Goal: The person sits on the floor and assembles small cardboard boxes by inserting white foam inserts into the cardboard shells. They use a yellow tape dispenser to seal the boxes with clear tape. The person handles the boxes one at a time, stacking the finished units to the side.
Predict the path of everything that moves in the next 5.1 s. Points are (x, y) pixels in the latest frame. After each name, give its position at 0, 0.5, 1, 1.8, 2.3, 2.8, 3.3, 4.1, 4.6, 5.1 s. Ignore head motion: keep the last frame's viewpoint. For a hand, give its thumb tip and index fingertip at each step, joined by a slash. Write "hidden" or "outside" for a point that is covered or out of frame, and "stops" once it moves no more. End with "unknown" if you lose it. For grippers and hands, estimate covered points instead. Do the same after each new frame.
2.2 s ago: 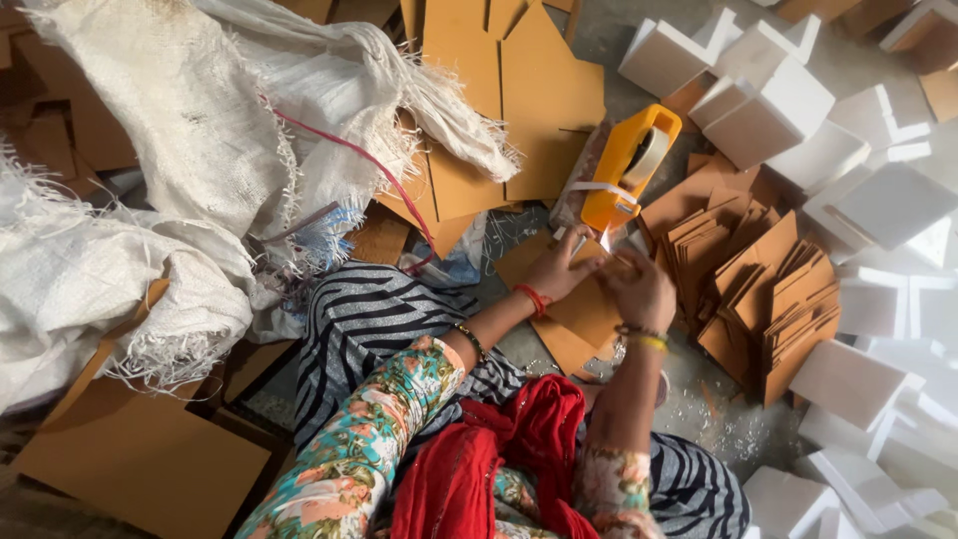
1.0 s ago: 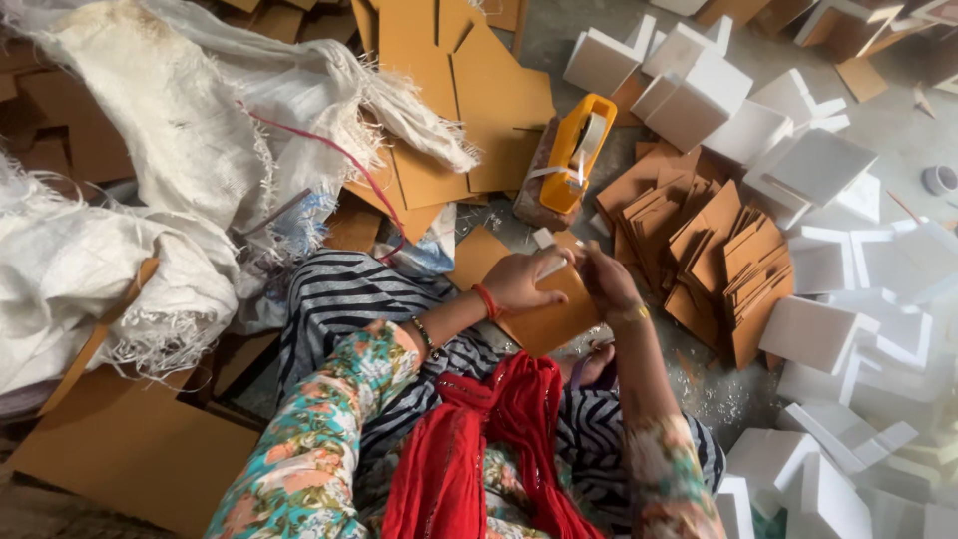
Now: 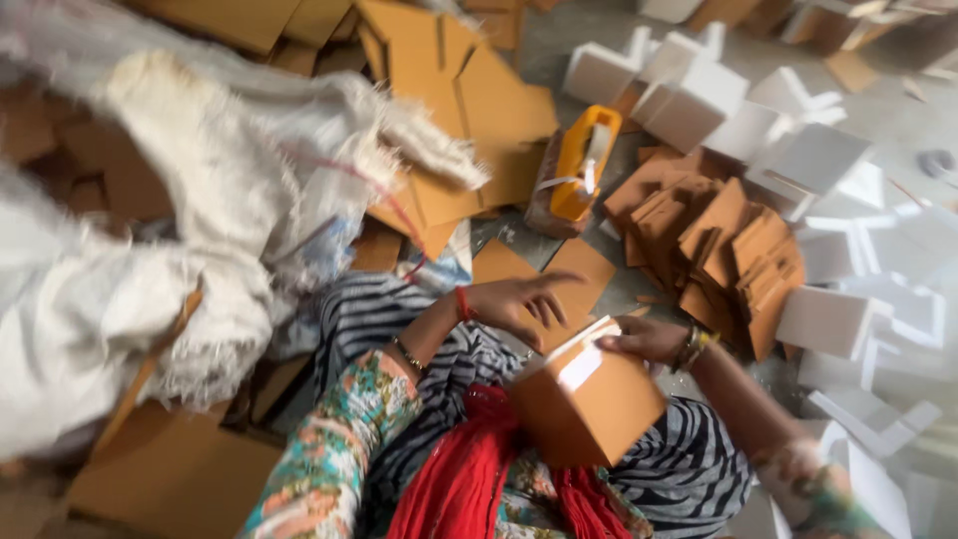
L-shaped tan cardboard piece: (542, 287) (542, 287) (542, 287) (542, 287) (542, 287) (492, 288) (585, 267) (577, 285) (578, 277) (572, 268)
white foam corner insert: hidden hidden outside outside (769, 390) (553, 316) (554, 299) (547, 305) (550, 301) (549, 268)
L-shaped orange-brown cardboard piece: hidden hidden hidden hidden hidden hidden hidden (756, 338) (761, 241) (540, 288)
left hand: (544, 342)/(576, 275) (522, 336)/(534, 319) (524, 354)/(548, 308) (490, 302)/(479, 241) (500, 301)/(490, 234) (479, 264)/(464, 246) (551, 286)/(536, 264) (530, 287)/(535, 268) (530, 283)/(536, 259) (517, 290)/(524, 272)
right hand: (602, 348)/(591, 345) outside outside (719, 537)/outside (681, 380)/(695, 356) (562, 304)/(564, 262) (552, 279)/(572, 238) (720, 339)/(747, 349) (709, 304)/(744, 268) (553, 330)/(536, 306)

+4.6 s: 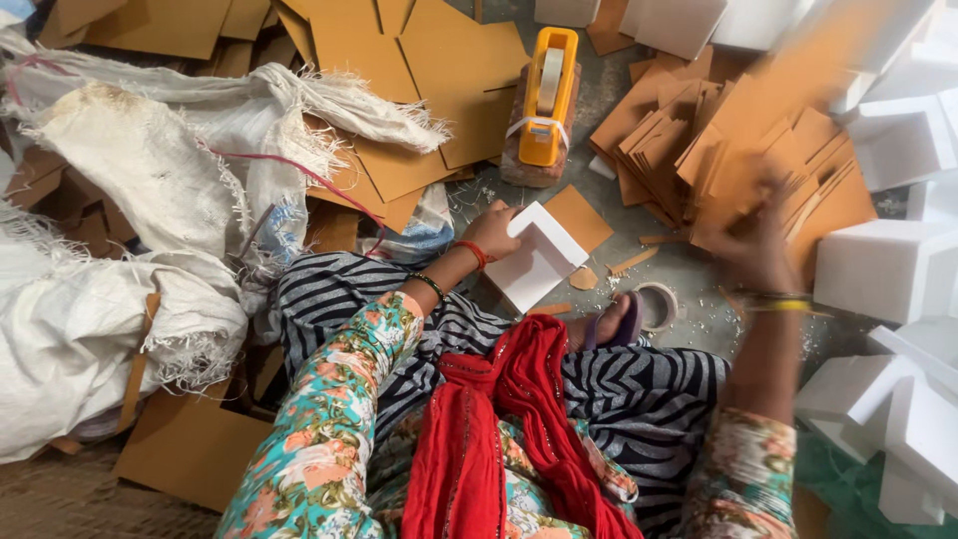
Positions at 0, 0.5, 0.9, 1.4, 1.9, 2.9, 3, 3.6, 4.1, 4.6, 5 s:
L-shaped tan cardboard piece: (572, 222) (575, 212) (574, 209) (574, 210) (575, 218) (579, 240) (575, 219) (523, 218) (502, 271) (488, 235) (500, 222)
white foam corner insert: (536, 255) (542, 218) (544, 216) (545, 220) (532, 223) (536, 250) (532, 257) (505, 236) (506, 200) (502, 170) (497, 174)
L-shaped orange-brown cardboard piece: (763, 135) (504, 245) (502, 231) (517, 241) (511, 248) (523, 282) (520, 293) (512, 271) (509, 232) (505, 198) (501, 200)
left hand: (519, 239)/(524, 211) (517, 247)/(524, 226) (518, 251)/(524, 231) (518, 244)/(522, 226) (524, 239)/(522, 234) (508, 270)/(525, 227) (494, 275)/(509, 226) (486, 256)/(484, 208) (482, 225)/(492, 169) (476, 186)/(489, 162) (491, 193)/(488, 163)
right hand: (706, 226)/(749, 173) (527, 287)/(501, 266) (515, 273)/(501, 254) (531, 280)/(502, 237) (527, 298)/(510, 263) (528, 308)/(515, 292) (590, 248)/(580, 237) (538, 240)/(550, 243) (540, 177)/(541, 201) (482, 250)/(498, 207) (471, 255)/(476, 223)

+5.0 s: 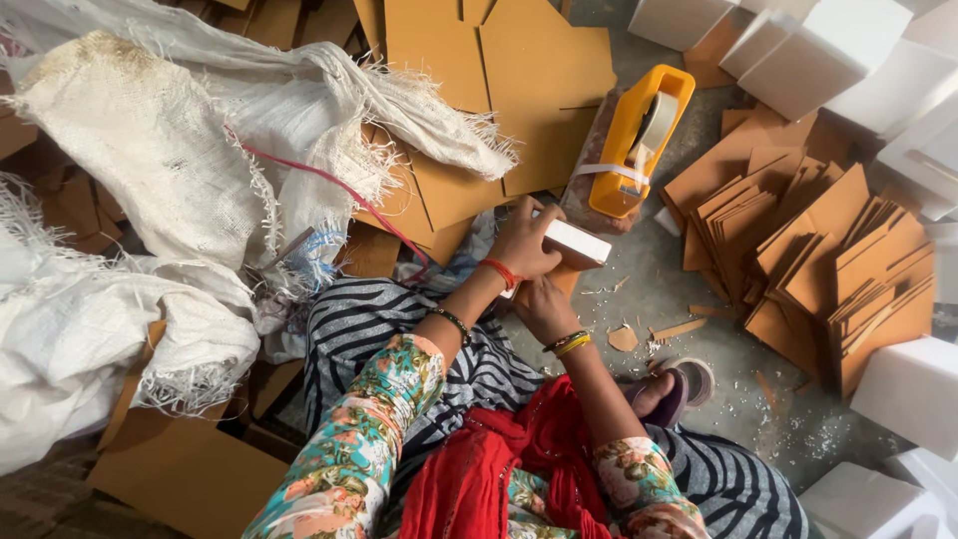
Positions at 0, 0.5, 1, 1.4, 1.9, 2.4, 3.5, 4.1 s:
L-shaped tan cardboard piece: (557, 281) (547, 289) (548, 302) (554, 303) (552, 297) (555, 312) (558, 300) (552, 299)
white foam corner insert: (573, 243) (575, 230) (582, 253) (586, 250) (586, 243) (601, 291) (594, 250) (594, 249)
L-shaped orange-brown cardboard piece: (566, 262) (571, 252) (573, 270) (576, 269) (576, 262) (574, 298) (585, 268) (575, 272)
left hand: (555, 251)/(560, 218) (537, 232)/(558, 211) (547, 250)/(582, 236) (552, 247)/(584, 233) (548, 239)/(582, 222) (570, 277)/(603, 281) (579, 253)/(594, 233) (578, 252)/(594, 235)
right hand: (513, 304)/(526, 270) (585, 262)/(576, 250) (653, 203)/(654, 225) (596, 272)/(615, 281) (624, 204)/(616, 204) (624, 273)/(613, 262) (630, 223)/(652, 203) (602, 264)/(595, 285)

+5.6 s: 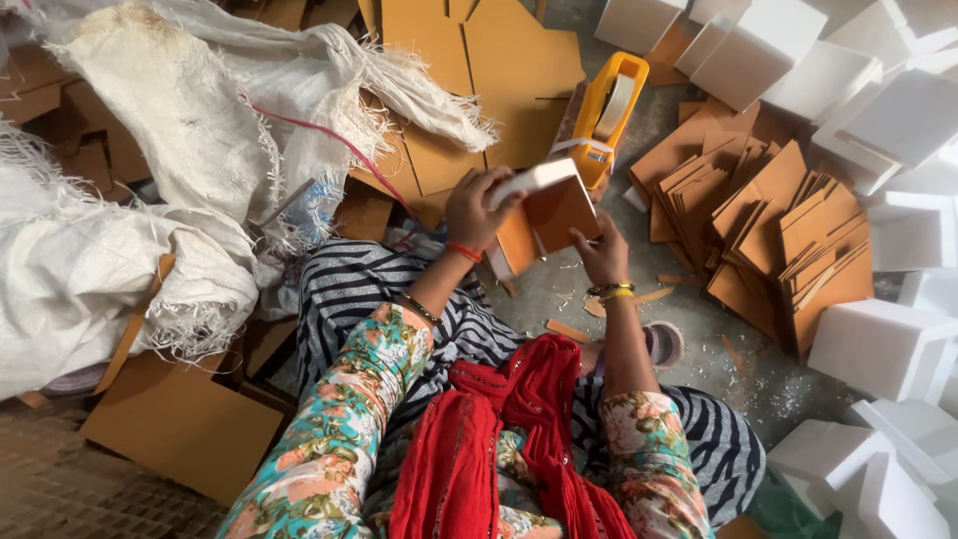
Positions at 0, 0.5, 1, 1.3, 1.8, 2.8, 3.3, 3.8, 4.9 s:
L-shaped tan cardboard piece: (509, 247) (536, 269) (539, 273) (540, 274) (538, 269) (536, 268) (535, 270) (539, 272) hidden
white foam corner insert: (536, 180) (570, 223) (575, 226) (572, 227) (572, 226) (571, 223) (571, 222) (573, 223) (598, 243)
L-shaped orange-brown cardboard piece: (554, 214) (562, 241) (566, 242) (564, 242) (565, 241) (565, 239) (565, 238) (564, 239) (550, 272)
left hand: (521, 192)/(507, 173) (561, 224)/(566, 210) (566, 228)/(569, 211) (560, 228)/(566, 215) (562, 227)/(567, 213) (561, 224)/(565, 211) (560, 222)/(565, 208) (556, 218)/(567, 210) (534, 233)/(519, 214)
right hand: (574, 234)/(587, 216) (609, 194)/(607, 186) (614, 198)/(606, 214) (634, 196)/(623, 210) (596, 123)/(618, 99) (595, 158)/(595, 147) (562, 263)/(562, 256) (585, 256)/(575, 248) (608, 250)/(596, 242)

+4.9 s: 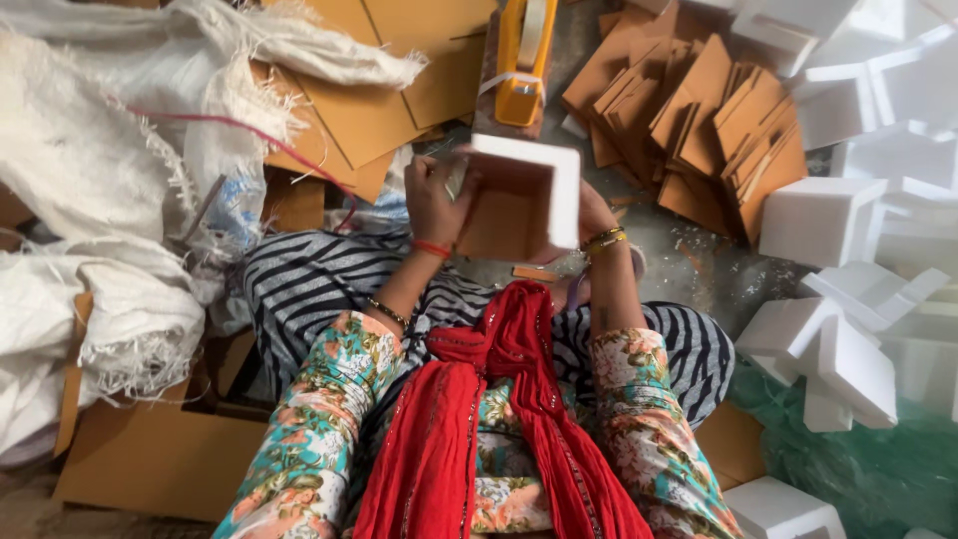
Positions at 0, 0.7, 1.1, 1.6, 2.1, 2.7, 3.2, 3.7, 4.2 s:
L-shaped tan cardboard piece: hidden (506, 193) (514, 190) (512, 202) (516, 224) (473, 230) (477, 56) hidden hidden
white foam corner insert: (546, 172) hidden hidden hidden (502, 185) (433, 194) hidden hidden hidden
white woven sack: (90, 135) (90, 135) (90, 135) (90, 135) (90, 135) (90, 135) (90, 135) (90, 135) outside
left hand: (476, 176)/(457, 159) (484, 155)/(482, 139) (505, 159)/(493, 141) (514, 173)/(494, 146) (500, 258)/(510, 182) (453, 196)/(457, 175) (470, 130)/(452, 101) outside outside
right hand: (559, 177)/(545, 170) (527, 74)/(541, 86) (507, 169)/(527, 143) (514, 122)/(519, 128) (512, 214)/(544, 158) (455, 277)/(484, 198) (648, 142)/(671, 119) (634, 155)/(639, 138) (595, 167)/(597, 153)

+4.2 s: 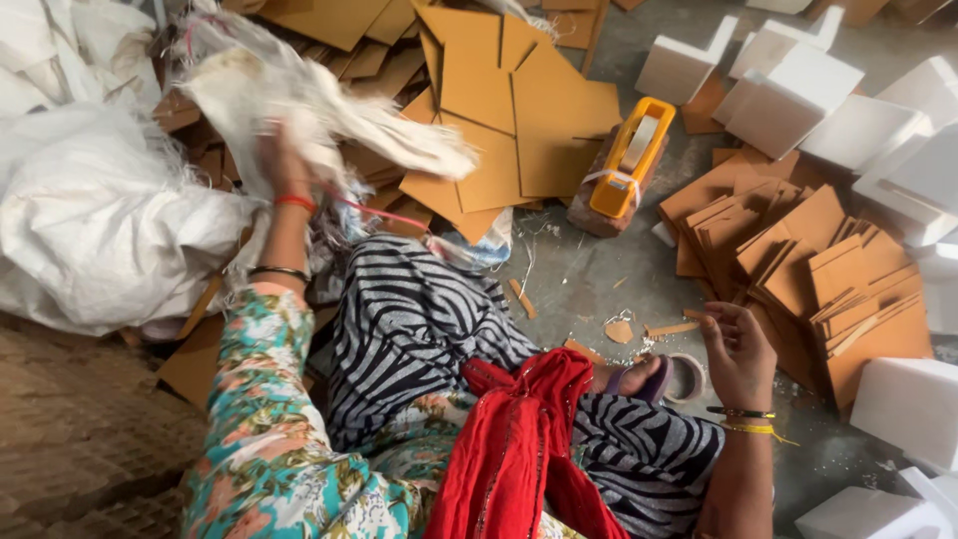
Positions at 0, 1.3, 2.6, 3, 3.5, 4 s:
white woven sack: (284, 120) (246, 154) stops
bunch of L-shaped cardboard sheets: (472, 150) (484, 159) (445, 134) (370, 141) (486, 202) (593, 336)
loose L-shaped cardboard sheets: hidden hidden (496, 207) (376, 237) (445, 206) (445, 206)
left hand: (280, 119)/(271, 116) (440, 138)/(402, 113) (387, 108)/(391, 104) (277, 113)/(272, 130) (375, 155)/(389, 149) (576, 278)/(580, 275)
right hand: (706, 318)/(710, 307) (670, 342)/(674, 325) (675, 350)/(676, 328) (670, 345)/(667, 319) (689, 309)/(690, 290) (839, 320)/(823, 302)

